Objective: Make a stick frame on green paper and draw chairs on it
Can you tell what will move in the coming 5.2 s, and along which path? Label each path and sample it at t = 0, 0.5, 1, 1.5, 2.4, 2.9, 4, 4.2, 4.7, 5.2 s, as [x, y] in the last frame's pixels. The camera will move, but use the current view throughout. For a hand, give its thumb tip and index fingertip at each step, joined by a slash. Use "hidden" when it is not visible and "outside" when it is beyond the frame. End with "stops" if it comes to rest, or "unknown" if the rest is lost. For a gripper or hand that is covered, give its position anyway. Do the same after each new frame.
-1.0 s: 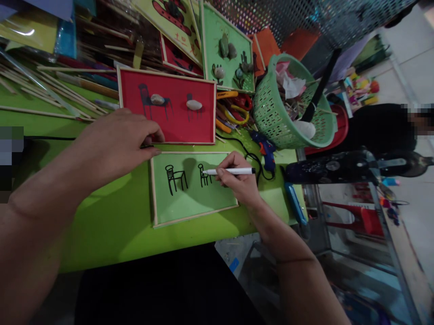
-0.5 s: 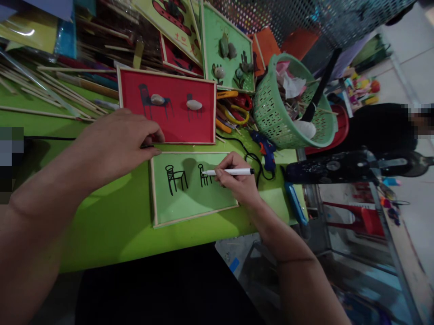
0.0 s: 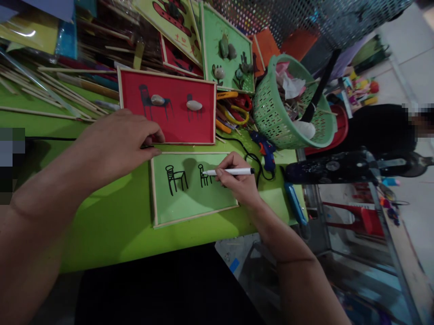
white marker pen with black tip: [228, 172] [229, 170] [230, 170] [228, 170] [230, 168] [242, 164] [232, 175] stops
right hand: [215, 170]/[220, 172] [215, 169]/[221, 171] [216, 168]/[221, 170] [213, 168]/[219, 170] [216, 166]/[222, 169] [232, 159]/[235, 160] [219, 174]/[224, 176] stops

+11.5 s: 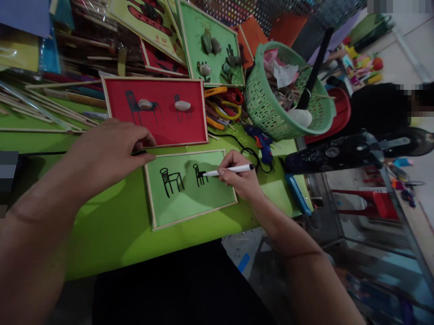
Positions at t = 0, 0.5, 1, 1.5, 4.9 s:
white marker pen with black tip: [228, 171] [225, 172] [227, 170] [233, 165] [230, 161]
right hand: [216, 169]/[222, 172] [212, 171]/[219, 173] [214, 169]/[220, 172] [223, 162]/[228, 165] [223, 160]/[222, 158]

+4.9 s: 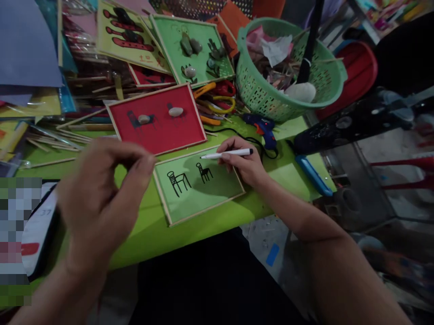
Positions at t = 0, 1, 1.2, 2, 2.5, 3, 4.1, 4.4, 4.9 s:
white marker pen with black tip: [227, 154] [224, 160] stops
left hand: [155, 151]/[157, 151] [173, 157]/[171, 158] stops
right hand: [220, 155]/[220, 153] [216, 159]/[220, 159] [215, 159]/[220, 160] [213, 160]/[219, 162] [214, 160]/[219, 162] [212, 161]/[217, 163] [212, 162]/[217, 163] [212, 163]/[217, 163] [214, 159]/[219, 160]

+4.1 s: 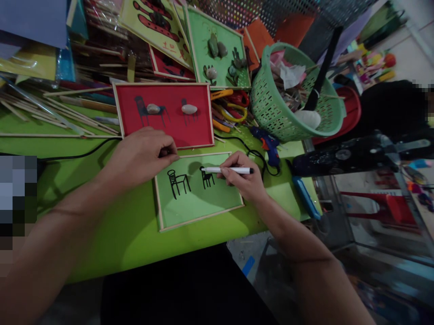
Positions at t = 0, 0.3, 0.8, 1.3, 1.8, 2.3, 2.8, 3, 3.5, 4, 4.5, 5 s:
white marker pen with black tip: [228, 170] [228, 171] [230, 168] [230, 169] [230, 169] [234, 166] [234, 167] [224, 176] [217, 180] stops
right hand: [220, 169]/[223, 170] [219, 169]/[224, 170] [222, 166]/[226, 168] [222, 166]/[226, 169] [222, 166]/[226, 169] [227, 163]/[230, 165] [235, 167]/[232, 163] [220, 176]/[222, 173] [212, 180]/[216, 179] [209, 184]/[213, 182] stops

